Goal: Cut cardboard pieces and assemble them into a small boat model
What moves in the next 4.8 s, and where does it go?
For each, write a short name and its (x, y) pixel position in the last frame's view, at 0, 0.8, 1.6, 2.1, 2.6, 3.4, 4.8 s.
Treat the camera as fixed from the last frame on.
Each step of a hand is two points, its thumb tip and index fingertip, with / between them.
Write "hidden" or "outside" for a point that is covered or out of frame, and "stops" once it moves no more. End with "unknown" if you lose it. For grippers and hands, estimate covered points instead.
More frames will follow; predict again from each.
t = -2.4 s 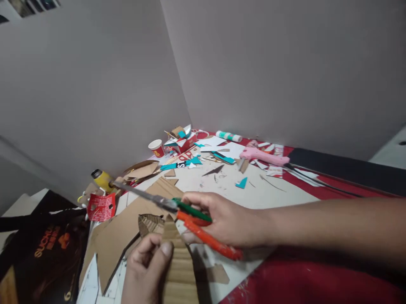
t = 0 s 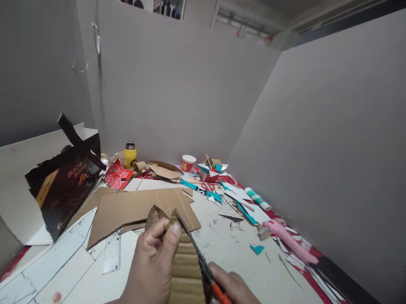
scissors with green and orange handles: (204, 267) (208, 265) (239, 246) hidden hidden (242, 235) (242, 235)
leaf-shaped ribbed cardboard piece: (185, 269) (188, 273) (190, 262) (172, 252) (168, 241) (172, 256) (173, 275)
cardboard boat hull: (155, 218) (155, 218) (155, 218) (155, 218) (182, 262) (175, 284) (172, 294)
left hand: (183, 224)/(186, 239) (188, 229)/(188, 247) (176, 210)/(169, 216) (153, 194)/(148, 201) (163, 215)/(168, 213) (163, 239)/(177, 222) (173, 235)/(176, 228)
right hand: (204, 297)/(203, 292) (211, 291)/(214, 292) (239, 248)/(238, 244) (171, 225)/(181, 228) (168, 212)/(175, 218) (172, 224)/(179, 232) (178, 238)/(184, 242)

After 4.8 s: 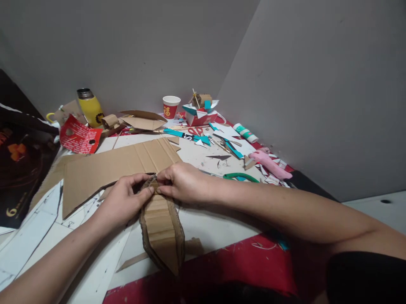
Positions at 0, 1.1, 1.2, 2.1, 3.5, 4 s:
leaf-shaped ribbed cardboard piece: (160, 225) (152, 221) (152, 221) (150, 221) (156, 205) (152, 188)
cardboard boat hull: (163, 235) (153, 226) (153, 226) (152, 224) (161, 206) (157, 187)
left hand: (156, 191)/(159, 182) (158, 184)/(159, 176) (157, 185)/(157, 174) (164, 184)/(164, 175) (155, 173)/(159, 168) (151, 171)/(149, 162)
right hand: (162, 191)/(169, 194) (159, 176)/(156, 176) (160, 175)/(155, 178) (160, 176)/(154, 178) (160, 170)/(167, 181) (157, 175)/(151, 168)

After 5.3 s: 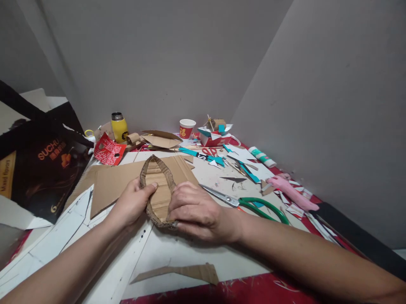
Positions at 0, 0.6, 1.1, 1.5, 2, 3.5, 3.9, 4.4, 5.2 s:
leaf-shaped ribbed cardboard piece: (159, 193) (157, 190) (174, 211) (181, 213) (161, 180) (184, 181) (181, 186) (183, 178) (176, 204)
cardboard boat hull: (159, 196) (157, 194) (174, 214) (181, 217) (157, 184) (182, 183) (179, 189) (181, 180) (175, 207)
left hand: (163, 184)/(162, 181) (159, 181)/(159, 177) (172, 191)/(172, 174) (174, 184)/(170, 178) (143, 171)/(137, 164) (175, 198)/(162, 191) (170, 204)/(164, 198) (166, 182)/(157, 166) (180, 204)/(176, 201)
right hand: (173, 227)/(170, 225) (176, 229)/(172, 224) (173, 192)/(167, 191) (175, 198)/(171, 196) (184, 185)/(176, 148) (211, 183)/(191, 164) (198, 174)/(187, 171) (202, 167)/(191, 165) (194, 183)/(181, 184)

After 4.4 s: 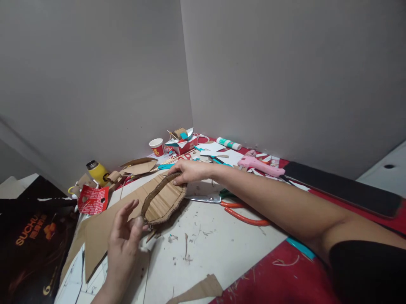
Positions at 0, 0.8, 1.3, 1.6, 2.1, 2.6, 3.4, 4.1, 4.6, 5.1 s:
leaf-shaped ribbed cardboard piece: (165, 201) (161, 231) (160, 223) (162, 242) (157, 231) hidden hidden hidden hidden hidden
cardboard boat hull: (163, 203) (161, 236) (159, 226) (162, 245) (155, 234) (159, 167) (158, 211) (160, 221) (152, 214) (151, 214)
left hand: (141, 216)/(134, 203) (161, 232)/(162, 227) (157, 223)/(161, 217) (160, 226)/(164, 223) (149, 216)/(152, 220) (140, 213)/(143, 211) (138, 227)/(149, 224) (151, 232)/(158, 247) (142, 222)/(147, 223) (144, 222)/(147, 219)
right hand: (176, 184)/(168, 185) (171, 203)/(162, 209) (159, 202)/(153, 200) (160, 213)/(153, 215) (166, 200)/(150, 188) (164, 179)/(163, 183) (168, 208)/(166, 213) (164, 205)/(166, 210) (155, 212)/(153, 216) (153, 214)/(153, 217)

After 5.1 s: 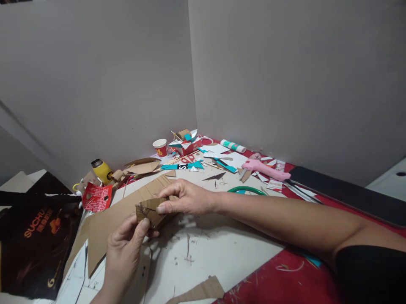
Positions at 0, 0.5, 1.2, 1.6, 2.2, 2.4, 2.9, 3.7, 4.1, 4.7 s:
leaf-shaped ribbed cardboard piece: hidden (147, 205) (193, 246) (187, 253) (190, 259) (188, 259) (188, 256) (186, 250) (185, 240) (185, 238)
cardboard boat hull: (155, 212) (149, 212) (193, 250) (190, 258) (193, 264) (192, 265) (193, 261) (190, 254) (185, 244) (183, 242)
left hand: (148, 220)/(151, 217) (151, 241)/(161, 231) (157, 224)/(160, 218) (176, 242)/(178, 245) (177, 246)/(180, 255) (176, 246)/(181, 254) (176, 244)/(179, 253) (175, 245)/(180, 250) (168, 232)/(170, 241) (148, 220)/(150, 216)
right hand: (157, 212)/(156, 216) (173, 226)/(165, 228) (221, 217)/(207, 224) (219, 291)/(189, 261) (211, 287)/(185, 248) (208, 283)/(179, 245) (203, 277)/(185, 252) (208, 295)/(184, 264) (212, 213)/(203, 211) (213, 234)/(192, 213)

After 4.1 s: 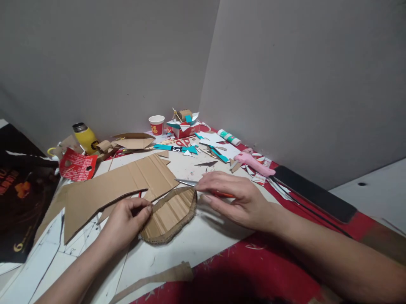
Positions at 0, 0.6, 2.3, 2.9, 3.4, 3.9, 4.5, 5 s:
leaf-shaped ribbed cardboard piece: (170, 216) (172, 215) (176, 207) (174, 204) (181, 195) (187, 183) (185, 192) (185, 192)
cardboard boat hull: (170, 220) (169, 219) (175, 212) (174, 208) (181, 199) (187, 188) (185, 197) (185, 196)
large cardboard sheet with curved cutout: (117, 182) (117, 182) (124, 181) (122, 181) (120, 181) (73, 146) (140, 201) (140, 201)
cardboard piece with black print: (55, 207) (55, 207) hidden hidden hidden hidden (74, 199) (84, 195)
left hand: (154, 208)/(154, 216) (138, 196)/(139, 192) (95, 199)/(86, 185) unknown
right hand: (207, 196)/(198, 193) (199, 214)/(183, 193) (203, 223)/(195, 212) (199, 202)/(197, 205) (205, 200)/(203, 206) (208, 190)/(205, 194) (205, 198)/(206, 205) (205, 200)/(210, 208)

